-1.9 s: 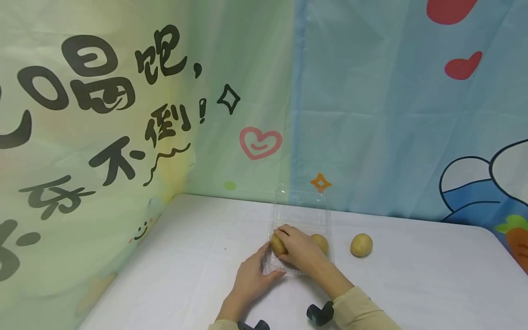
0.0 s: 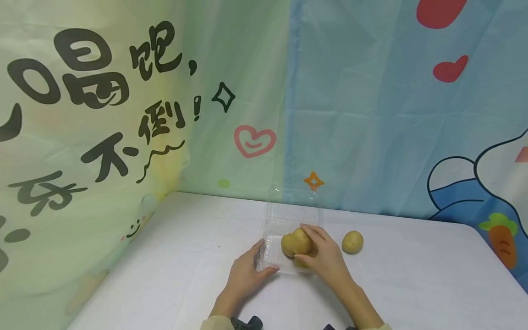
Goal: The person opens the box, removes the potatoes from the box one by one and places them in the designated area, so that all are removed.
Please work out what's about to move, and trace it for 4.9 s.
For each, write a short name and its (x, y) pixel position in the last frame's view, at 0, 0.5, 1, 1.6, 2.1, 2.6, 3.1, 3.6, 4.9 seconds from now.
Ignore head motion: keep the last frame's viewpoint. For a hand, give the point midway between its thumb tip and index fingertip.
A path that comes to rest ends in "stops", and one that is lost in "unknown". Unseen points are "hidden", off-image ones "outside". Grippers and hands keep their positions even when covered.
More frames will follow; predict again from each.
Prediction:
round yellow potato: (301, 241) (309, 238) (312, 243) (325, 248) (350, 240) (375, 243) (376, 250) stops
right hand: (304, 239) (311, 237) (316, 239) (327, 245) (352, 237) (377, 238) (380, 245) stops

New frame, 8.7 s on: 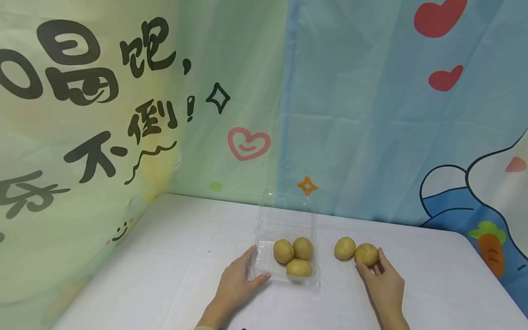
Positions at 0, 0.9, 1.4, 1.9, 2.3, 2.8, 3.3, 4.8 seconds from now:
right hand: (373, 252) (372, 252) (371, 250) (370, 248) (372, 245) (377, 243) (379, 240) (290, 241)

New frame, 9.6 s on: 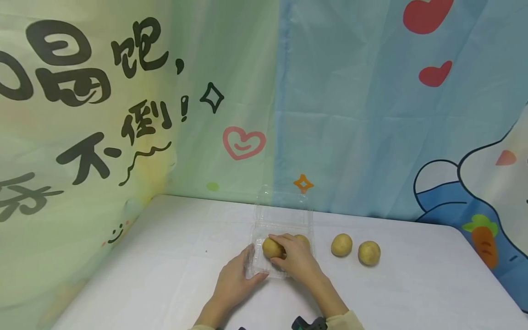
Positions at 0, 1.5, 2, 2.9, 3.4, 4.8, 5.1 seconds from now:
oval yellow potato: (272, 247) (286, 237) (314, 241) (359, 250) (380, 251) (391, 257) (387, 256)
right hand: (277, 245) (291, 236) (317, 239) (363, 247) (382, 249) (394, 253) (390, 252)

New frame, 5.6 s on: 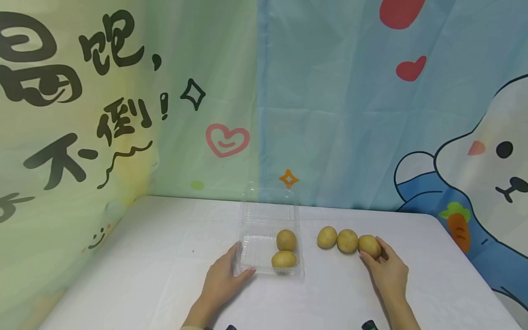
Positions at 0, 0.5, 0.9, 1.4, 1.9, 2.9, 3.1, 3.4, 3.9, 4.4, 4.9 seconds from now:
right hand: (373, 242) (375, 241) (375, 241) (375, 240) (376, 240) (357, 231) (336, 232) (306, 238) (290, 251) (288, 259) (287, 261)

